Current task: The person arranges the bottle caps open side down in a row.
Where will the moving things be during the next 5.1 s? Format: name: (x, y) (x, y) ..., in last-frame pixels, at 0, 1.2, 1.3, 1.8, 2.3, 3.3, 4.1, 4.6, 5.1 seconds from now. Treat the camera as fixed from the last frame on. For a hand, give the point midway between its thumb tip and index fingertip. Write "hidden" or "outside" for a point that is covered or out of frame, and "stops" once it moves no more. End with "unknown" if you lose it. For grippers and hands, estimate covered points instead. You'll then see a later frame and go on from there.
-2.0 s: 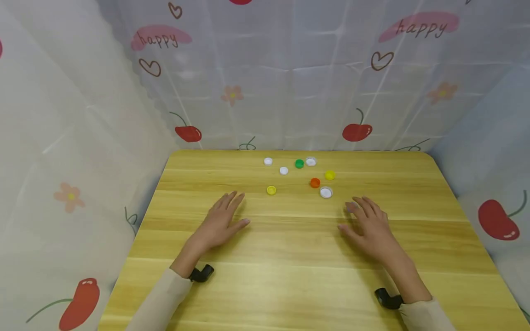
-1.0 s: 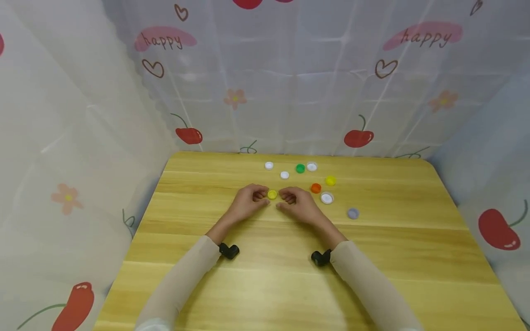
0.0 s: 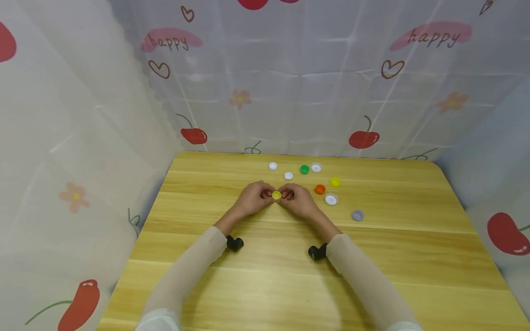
yellow bottle cap with printed top: (277, 195) (293, 214) (293, 214) (294, 214) (293, 215) (292, 212) (294, 210) (293, 212) (277, 216)
left hand: (277, 196) (293, 216) (294, 215) (292, 214) (290, 216) (290, 214) (292, 212) (293, 214) (277, 217)
right hand: (280, 197) (296, 217) (297, 217) (298, 216) (296, 217) (297, 212) (299, 212) (296, 214) (280, 218)

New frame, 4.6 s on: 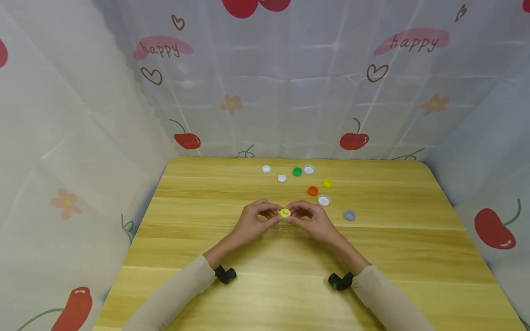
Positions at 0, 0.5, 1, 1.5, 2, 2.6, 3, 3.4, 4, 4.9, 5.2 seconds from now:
yellow bottle cap with printed top: (285, 213) (269, 218) (246, 221) (240, 223) stops
white bottle cap with green print: (282, 178) (282, 178) (282, 178) (282, 178) (282, 178) (282, 178) (282, 179) (282, 178) (284, 181) (288, 207) (289, 217)
left hand: (285, 215) (269, 219) (247, 224) (241, 225) (241, 226) (268, 199) (280, 180) (281, 179) (283, 182) (287, 208) (288, 219)
right hand: (288, 215) (272, 219) (249, 223) (243, 225) (243, 225) (279, 190) (288, 181) (288, 181) (287, 182) (292, 208) (293, 220)

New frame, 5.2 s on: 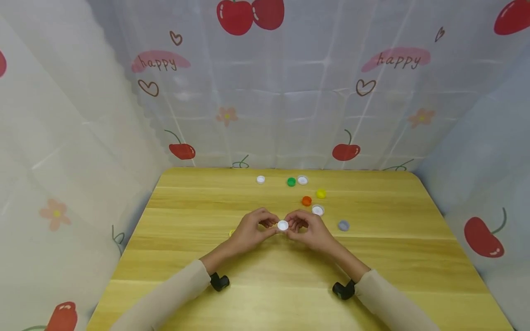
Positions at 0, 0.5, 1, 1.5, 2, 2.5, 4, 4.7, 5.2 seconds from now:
white bottle cap with green print: (282, 225) (284, 229) (283, 231) (280, 233) (278, 225) (279, 228) (276, 224) (253, 233) (249, 234)
left hand: (282, 228) (281, 227) (280, 233) (276, 233) (275, 228) (278, 230) (275, 228) (253, 235) (250, 237)
right hand: (287, 228) (288, 231) (287, 234) (285, 230) (287, 229) (284, 229) (280, 228) (255, 237) (251, 236)

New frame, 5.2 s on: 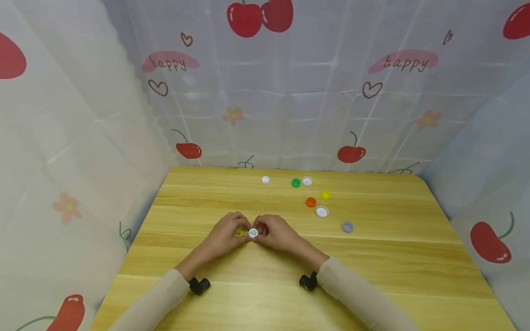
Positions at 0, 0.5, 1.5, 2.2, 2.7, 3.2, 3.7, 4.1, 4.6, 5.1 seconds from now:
white bottle cap with dark lettering: (266, 179) (266, 179) (266, 179) (265, 179) (266, 182) (266, 181) (271, 191) (277, 207) (283, 222) (283, 226)
left hand: (254, 236) (255, 236) (260, 192) (264, 181) (265, 183) (266, 183) (270, 192) (276, 209) (279, 221) (278, 226)
right hand: (255, 235) (256, 236) (272, 194) (271, 182) (270, 183) (270, 183) (274, 192) (280, 209) (285, 224) (286, 228)

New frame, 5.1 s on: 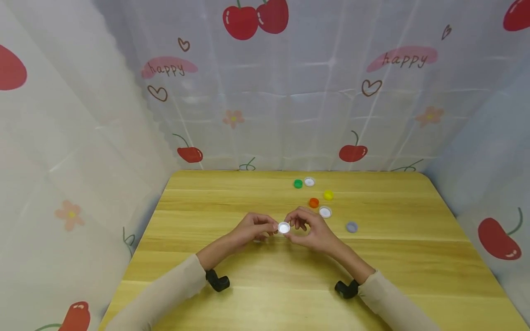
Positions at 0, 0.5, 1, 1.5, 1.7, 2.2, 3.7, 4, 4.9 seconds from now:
white bottle cap with dark lettering: (284, 227) (283, 231) (281, 227) (286, 232) (286, 232) (286, 231) (270, 235) stops
left hand: (280, 228) (279, 232) (278, 230) (283, 233) (283, 233) (285, 233) (271, 237) (271, 238) (294, 221)
right hand: (287, 230) (287, 233) (289, 226) (290, 233) (291, 233) (291, 234) (275, 238) (274, 238) (305, 218)

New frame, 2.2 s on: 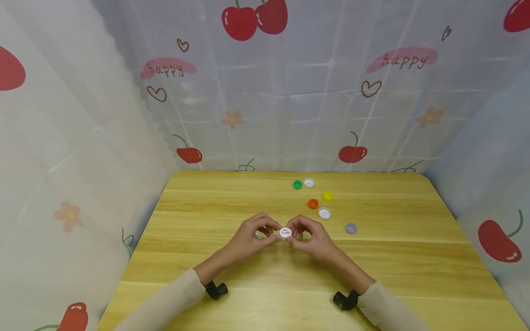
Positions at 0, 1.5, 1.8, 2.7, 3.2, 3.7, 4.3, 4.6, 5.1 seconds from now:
white bottle cap with dark lettering: (285, 233) (269, 236) stops
orange bottle cap: (313, 203) (313, 203) (313, 203) (313, 203) (313, 203) (313, 204) (310, 207) (304, 219) (298, 235)
left hand: (283, 234) (270, 238) (270, 239) (294, 222) (313, 202) (314, 205) (311, 208) (305, 221) (300, 237)
right hand: (290, 235) (274, 239) (273, 239) (304, 219) (319, 206) (317, 207) (313, 210) (307, 221) (303, 238)

